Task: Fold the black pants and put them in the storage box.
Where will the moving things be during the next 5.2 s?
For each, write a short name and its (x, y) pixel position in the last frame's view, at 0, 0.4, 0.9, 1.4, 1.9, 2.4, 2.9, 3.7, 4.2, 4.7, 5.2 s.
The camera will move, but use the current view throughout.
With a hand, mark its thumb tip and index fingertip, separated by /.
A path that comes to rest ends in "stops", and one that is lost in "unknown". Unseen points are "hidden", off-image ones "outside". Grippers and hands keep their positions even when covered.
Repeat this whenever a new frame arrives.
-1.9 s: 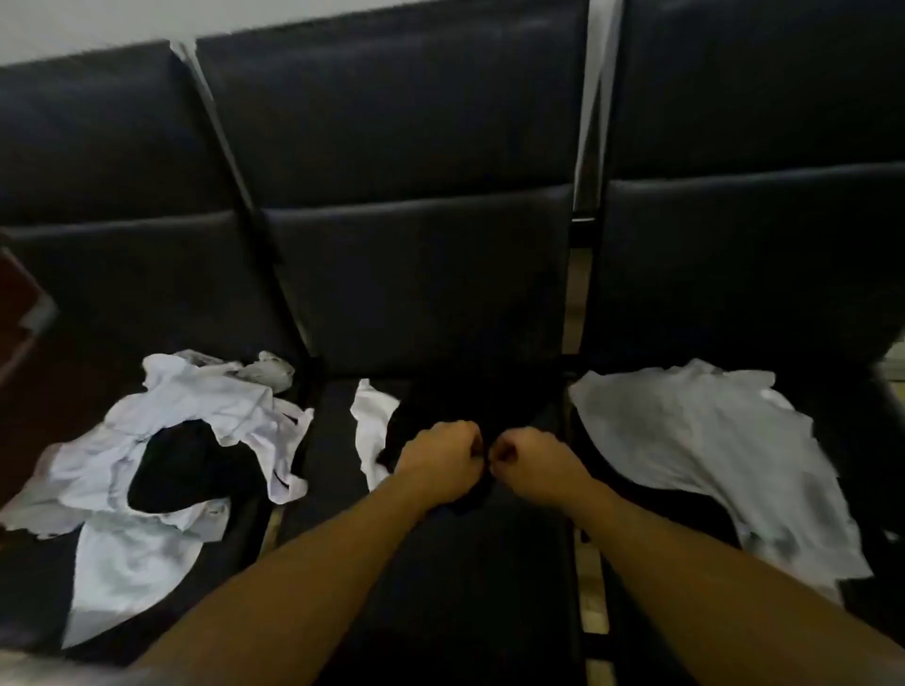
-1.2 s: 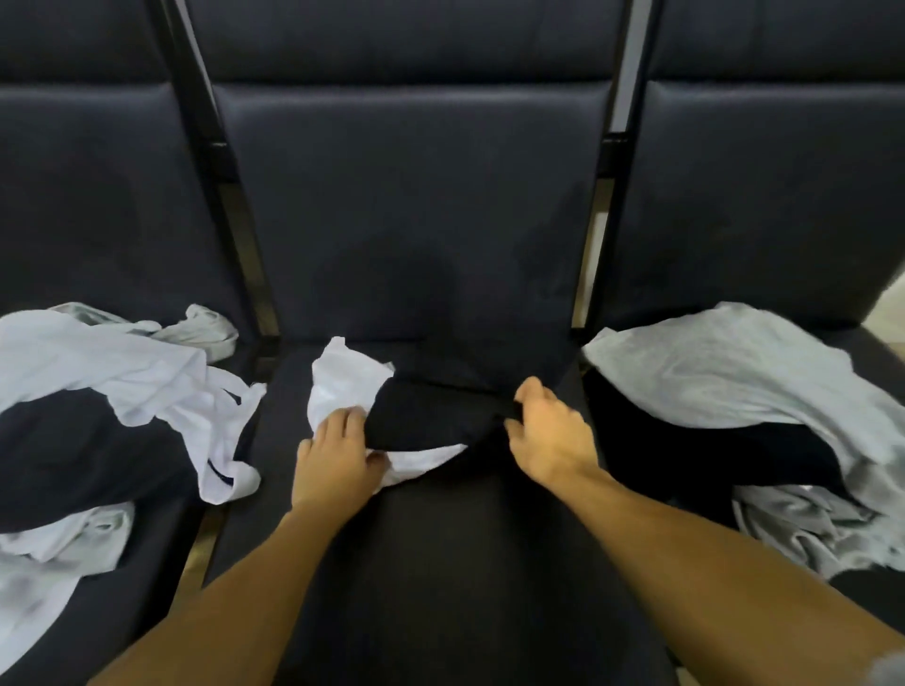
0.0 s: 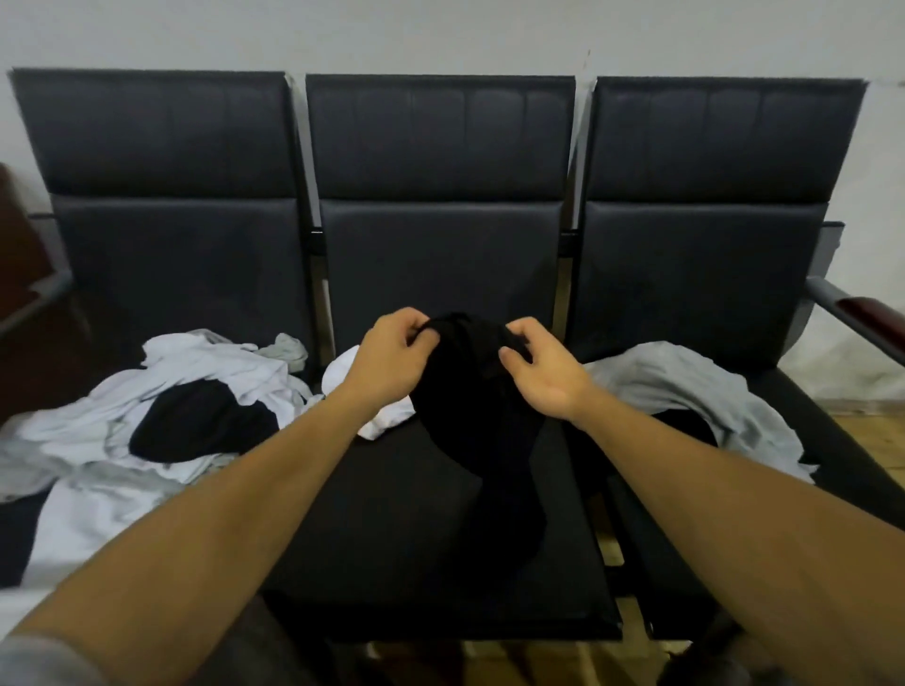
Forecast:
black pants: (478, 410) (468, 467) (458, 453) (479, 445) (494, 448) (499, 388) (461, 401) (462, 430) (450, 371) (455, 455) (459, 190)
left hand: (432, 329)/(433, 341) (467, 407)/(439, 407) (480, 386)/(472, 395) (481, 411)/(475, 424) (517, 339)/(504, 357) (477, 295)/(475, 318) (385, 287)/(365, 278) (475, 257)/(448, 255) (316, 208)/(335, 216) (386, 348)/(407, 347) (255, 94)/(272, 82)
right hand: (498, 346)/(497, 341) (484, 341)/(483, 352) (506, 336)/(503, 334) (535, 319)/(530, 328) (501, 364)/(522, 391) (532, 308)/(526, 336) (614, 297)/(602, 295) (555, 239)/(568, 263) (549, 299)/(553, 301) (535, 416)/(534, 416) (665, 126)/(650, 106)

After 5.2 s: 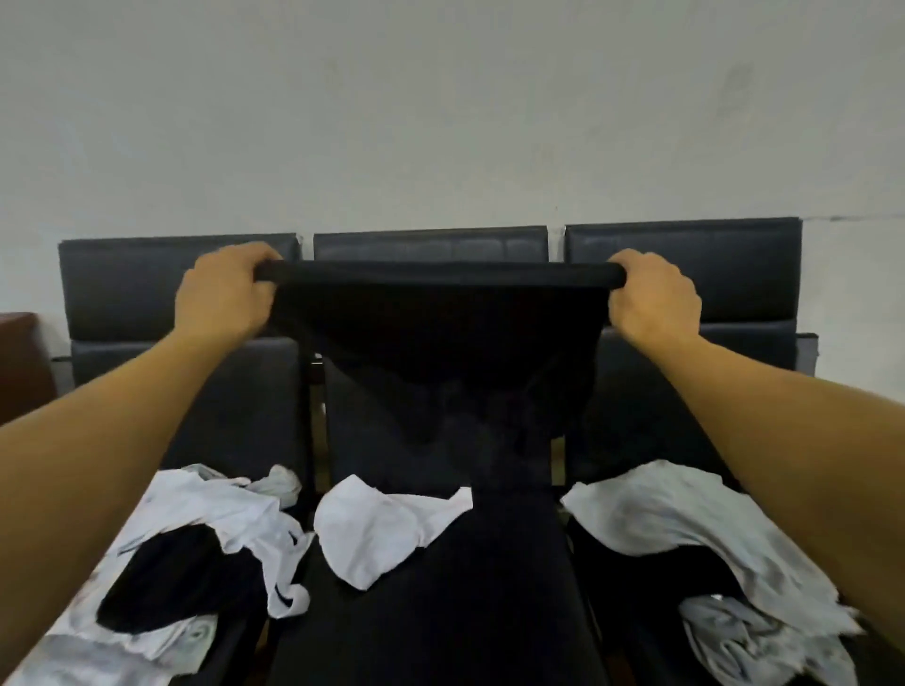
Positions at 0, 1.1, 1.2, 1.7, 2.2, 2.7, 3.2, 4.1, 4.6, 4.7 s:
black pants: (445, 339) (464, 645) (467, 643) (466, 623) (473, 623) (433, 661) (443, 661) (434, 663) (449, 676) (452, 673)
left hand: (263, 281)/(279, 268) outside outside (480, 652)/(460, 657) outside/(425, 663) outside outside/(401, 675) outside/(437, 685) (480, 633)/(475, 617) (481, 613)/(475, 614)
right hand: (623, 288)/(608, 270) outside outside outside outside (543, 635)/(550, 605) (595, 589)/(608, 590) outside/(504, 657) outside outside

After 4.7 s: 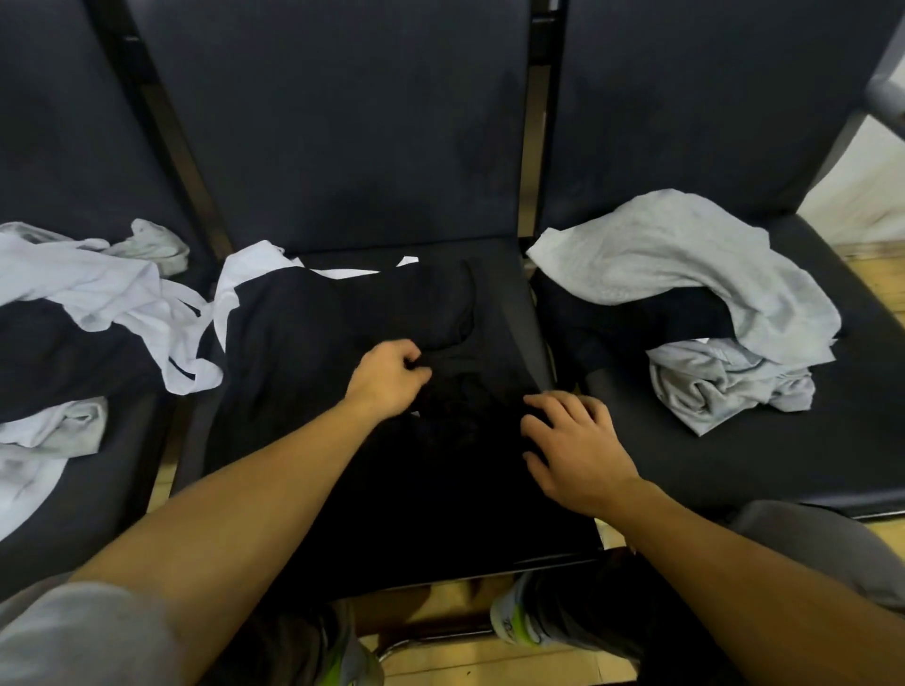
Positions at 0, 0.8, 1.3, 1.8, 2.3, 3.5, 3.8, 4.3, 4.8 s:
black pants: (396, 427) (389, 430) (393, 425) (384, 436) (387, 429) (411, 397) (414, 398) (411, 394) (377, 346)
left hand: (428, 371)/(421, 372) (311, 562)/(318, 493) (435, 437)/(430, 432) (312, 557)/(305, 524) (279, 486)/(270, 479) (292, 361)/(278, 355) (282, 359)/(277, 349) (261, 381)/(278, 367) (211, 354)/(216, 321)
right hand: (529, 460)/(528, 441) (520, 484)/(497, 418) (502, 440)/(496, 430) (529, 499)/(497, 466) (546, 493)/(532, 485) (471, 340)/(506, 306) (478, 347)/(496, 329) (475, 335)/(492, 317) (492, 303)/(491, 276)

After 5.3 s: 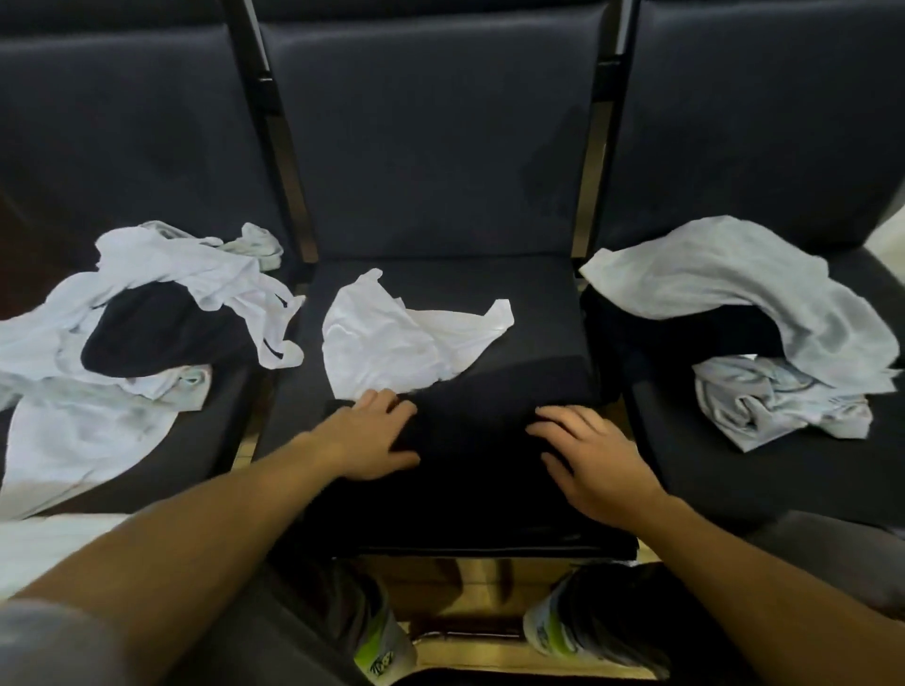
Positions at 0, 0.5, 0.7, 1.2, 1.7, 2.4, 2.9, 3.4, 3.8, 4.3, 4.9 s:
black pants: (474, 446) (454, 408) (452, 407) (466, 438) (466, 453) (381, 423) (383, 440) (400, 440) (396, 436) (391, 426) (365, 382)
left hand: (417, 457)/(415, 407) (405, 453)/(399, 354) (388, 471)/(407, 371) (435, 513)/(427, 415) (478, 443)/(447, 393) (309, 378)/(363, 377) (336, 445)/(344, 436) (391, 403)/(395, 374) (393, 391)/(373, 353) (356, 397)/(336, 386) (324, 381)/(330, 289)
right hand: (545, 455)/(532, 434) (509, 431)/(515, 382) (502, 449)/(514, 384) (543, 436)/(564, 400) (558, 426)/(590, 372) (413, 363)/(394, 353) (412, 421)/(391, 388) (413, 477)/(391, 433) (414, 489)/(399, 433) (429, 432)/(405, 387) (403, 360)/(406, 293)

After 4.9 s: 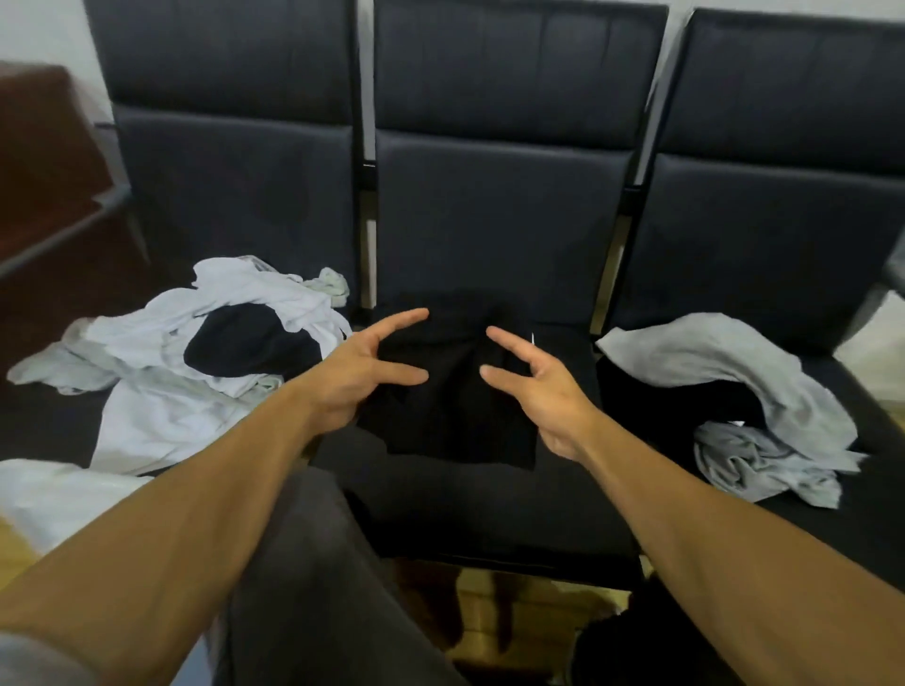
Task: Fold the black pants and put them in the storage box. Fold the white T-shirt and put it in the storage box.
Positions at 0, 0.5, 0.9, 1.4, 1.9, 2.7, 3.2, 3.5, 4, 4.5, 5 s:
black pants: (452, 389) (322, 387) (180, 416) outside outside outside outside hidden hidden hidden hidden
white T-shirt: (442, 349) (442, 349) (442, 349) (442, 349) (442, 349) (442, 349) (442, 349) (442, 349) (446, 349) (470, 368) (532, 292)
left hand: (425, 383)/(435, 319) (272, 421)/(258, 321) (110, 514)/(57, 371) outside outside outside outside (229, 385)/(240, 379) (406, 383)/(395, 364) (413, 262)/(417, 276) (582, 106)/(552, 147)
right hand: (481, 377)/(485, 330) (367, 390)/(356, 309) (257, 435)/(199, 330) (48, 649)/outside outside/(62, 684) outside/(96, 673) outside (230, 378)/(230, 383) (424, 361)/(417, 359) (431, 275)/(437, 270) (650, 131)/(625, 133)

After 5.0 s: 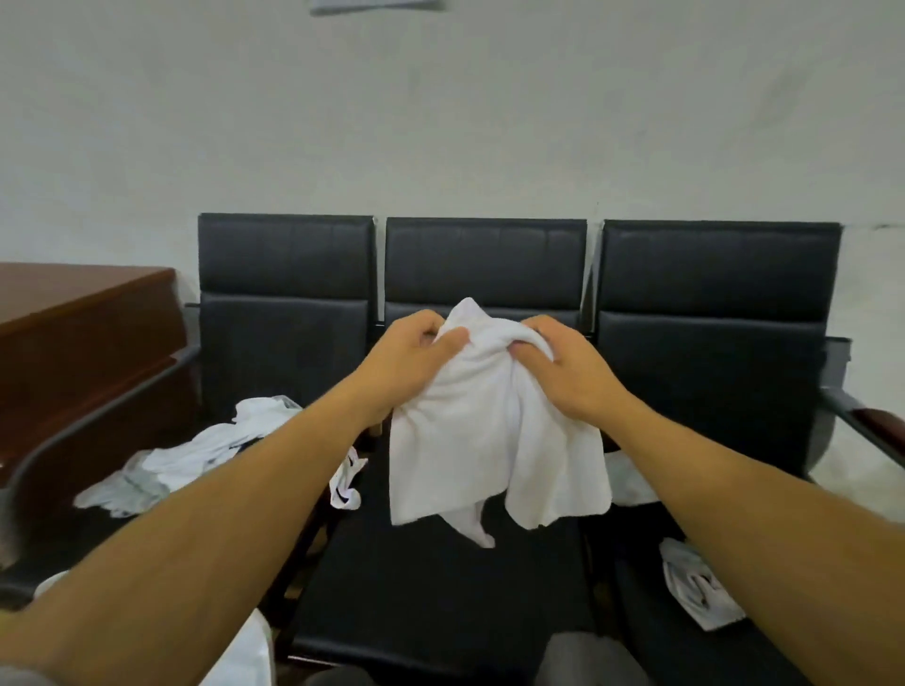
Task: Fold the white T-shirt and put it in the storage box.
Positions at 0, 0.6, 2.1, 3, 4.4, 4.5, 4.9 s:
white T-shirt: (488, 424) (507, 459) (520, 481) (482, 519) (483, 577) (489, 575) (493, 578)
left hand: (468, 328)/(458, 346) (509, 337)/(519, 314) (447, 366)/(455, 375) (475, 393)/(476, 395) (440, 463)/(444, 461) (448, 452)/(453, 448) (464, 442)/(463, 443)
right hand: (514, 335)/(507, 333) (543, 329)/(536, 339) (591, 413)/(603, 415) (502, 404)/(498, 413) (533, 481)/(541, 473) (522, 464)/(536, 457) (514, 436)/(517, 440)

